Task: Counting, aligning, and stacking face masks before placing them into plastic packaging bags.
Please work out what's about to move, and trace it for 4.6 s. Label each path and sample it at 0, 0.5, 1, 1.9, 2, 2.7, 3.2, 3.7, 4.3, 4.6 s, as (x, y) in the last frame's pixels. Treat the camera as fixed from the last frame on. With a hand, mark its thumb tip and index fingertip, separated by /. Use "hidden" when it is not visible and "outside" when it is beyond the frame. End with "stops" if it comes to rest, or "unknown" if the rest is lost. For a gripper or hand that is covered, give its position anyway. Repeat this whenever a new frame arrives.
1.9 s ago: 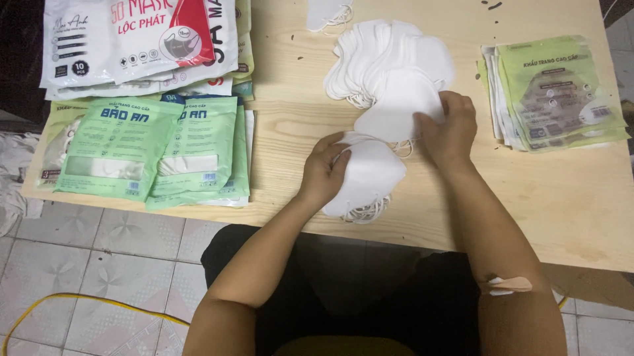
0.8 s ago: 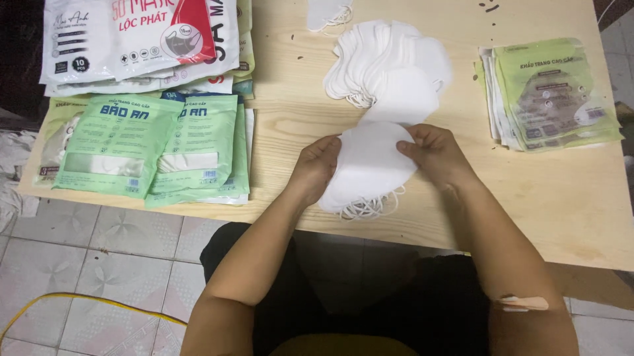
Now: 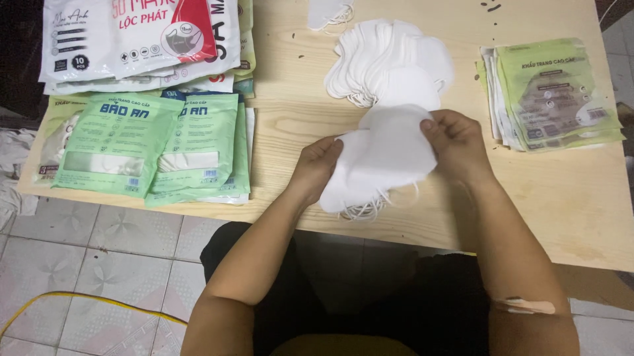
stack of white face masks: (355, 180) (362, 175) (364, 176) (362, 184) (359, 189) (365, 178) (365, 179) (370, 176) (366, 175) (361, 184)
white face mask: (390, 148) (365, 167) hidden hidden hidden hidden hidden hidden hidden hidden
white face mask: hidden (402, 100) (400, 101) (414, 117) (402, 139) (375, 166) (373, 171) hidden hidden hidden
white face mask: hidden hidden hidden hidden hidden hidden (401, 100) (403, 100) (435, 93) (387, 161)
left hand: (338, 141)/(351, 140) (337, 145)/(350, 146) (348, 146)/(354, 144) (352, 155)/(357, 151) (350, 148)/(357, 146) (345, 146)/(349, 142) (350, 145)/(355, 138) (348, 146)/(356, 139) (348, 154)/(354, 142) (345, 145)/(352, 141)
right hand: (426, 121)/(419, 121) (386, 143)/(383, 145) (416, 110)/(440, 83) (454, 108)/(461, 99) (437, 123)/(445, 112) (416, 140)/(415, 133) (402, 143)/(399, 139) (411, 115)/(442, 81) (476, 87)/(485, 85) (412, 138)/(415, 134)

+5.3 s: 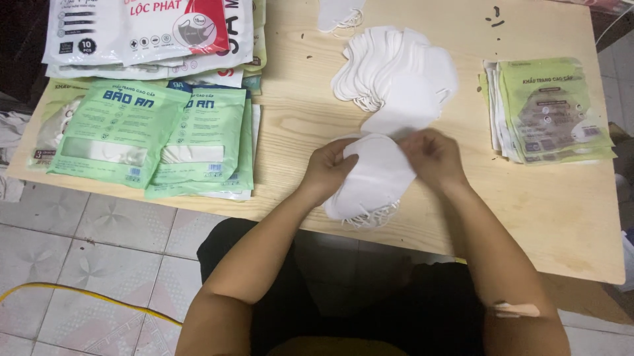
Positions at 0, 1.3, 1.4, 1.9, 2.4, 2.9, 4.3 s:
stack of white face masks: (369, 179) (364, 188) (370, 181) (369, 180) (374, 161) (367, 165) (369, 172)
white face mask: (406, 104) (395, 160) (375, 176) hidden hidden hidden hidden
white face mask: hidden hidden hidden hidden (417, 116) (416, 125) (375, 168)
left hand: (359, 152)/(360, 141) (349, 140)/(365, 158) (361, 144)/(362, 154) (356, 156)/(361, 152) (349, 151)/(357, 143) (351, 150)/(356, 147) (343, 144)/(355, 144)
right hand: (402, 143)/(403, 140) (421, 139)/(424, 134) (398, 156)/(397, 147) (382, 167)/(389, 135) (422, 124)/(448, 90) (431, 114)/(441, 108) (398, 142)/(396, 132)

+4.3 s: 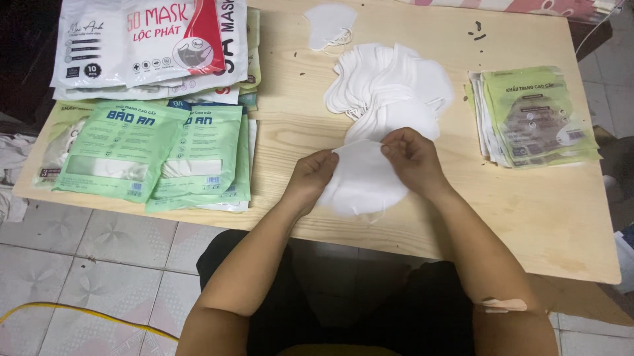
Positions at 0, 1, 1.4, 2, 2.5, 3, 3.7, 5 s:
stack of white face masks: (361, 180) (355, 179) (354, 179) (354, 183) (356, 182) (356, 181) (345, 184) (354, 180)
white face mask: hidden (401, 129) (409, 133) (364, 180) (359, 180) hidden hidden hidden
white face mask: hidden hidden hidden hidden hidden (399, 131) (400, 157) hidden
left hand: (334, 154)/(346, 153) (340, 157)/(347, 159) (338, 156)/(344, 157) (340, 156)/(346, 156) (347, 160)/(349, 158) (343, 161)/(348, 154) (338, 157)/(342, 150) (340, 157)/(344, 150)
right hand: (387, 150)/(385, 141) (404, 140)/(430, 98) (440, 112)/(443, 113) (381, 154)/(381, 148) (374, 155)/(375, 150) (401, 141)/(422, 109) (426, 130)/(438, 120) (409, 136)/(422, 119)

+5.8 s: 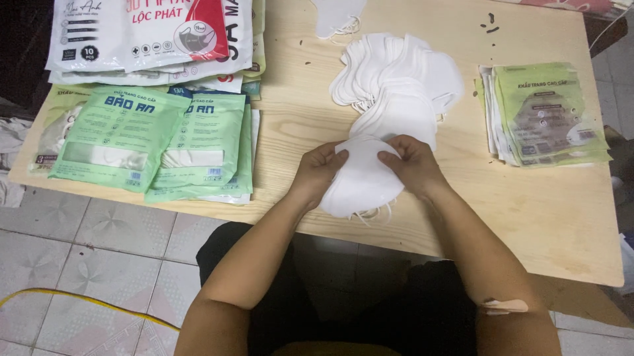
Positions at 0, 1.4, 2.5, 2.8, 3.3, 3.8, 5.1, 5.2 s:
white face mask: (406, 119) (390, 165) hidden hidden hidden hidden hidden hidden
white face mask: hidden hidden (401, 125) (411, 128) (429, 124) (366, 175) hidden hidden
right hand: (378, 152)/(380, 147) (405, 146)/(404, 139) (411, 137)/(429, 120) (441, 116)/(448, 112) (458, 110)/(464, 110) (385, 153)/(388, 150) (428, 125)/(430, 122) (432, 123)/(433, 122)

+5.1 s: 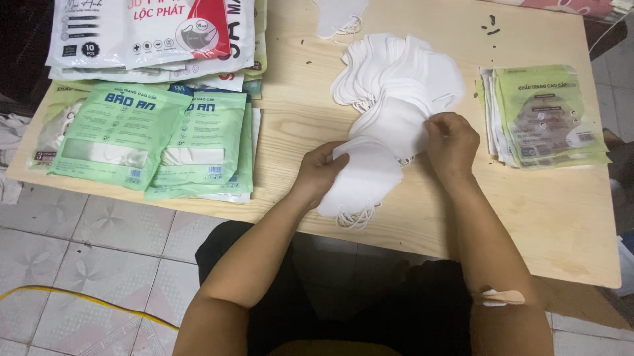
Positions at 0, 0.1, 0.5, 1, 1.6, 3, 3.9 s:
white face mask: (398, 127) (399, 126) (426, 115) (369, 173) hidden hidden hidden
white face mask: hidden hidden hidden hidden (398, 118) (432, 103) (365, 176)
right hand: (428, 125)/(430, 122) (432, 124)/(433, 122) (469, 108)/(475, 108) (395, 154)/(395, 150) (408, 137)/(408, 134) (460, 110)/(470, 107) (411, 139)/(406, 138)

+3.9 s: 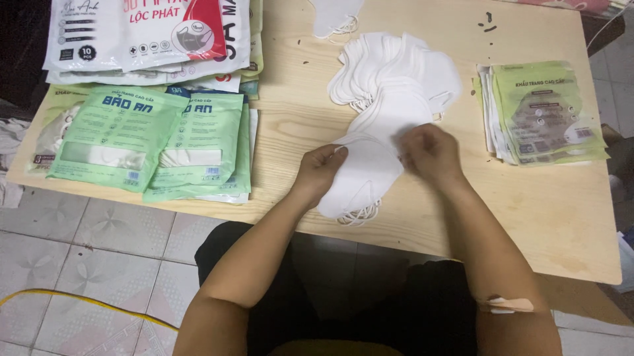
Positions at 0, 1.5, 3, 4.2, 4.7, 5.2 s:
stack of white face masks: (361, 178) (351, 182) (373, 166) (359, 175) (371, 158) (345, 174)
white face mask: (396, 117) (396, 147) hidden hidden hidden hidden
left hand: (344, 149)/(350, 149) (335, 145)/(344, 152) (337, 136)/(349, 150) (351, 166)/(354, 156) (340, 141)/(315, 118) (318, 131)/(328, 139)
right hand: (409, 137)/(404, 137) (417, 136)/(429, 129) (369, 189)/(381, 164) (397, 161)/(404, 124) (386, 158)/(401, 140) (344, 186)/(357, 162)

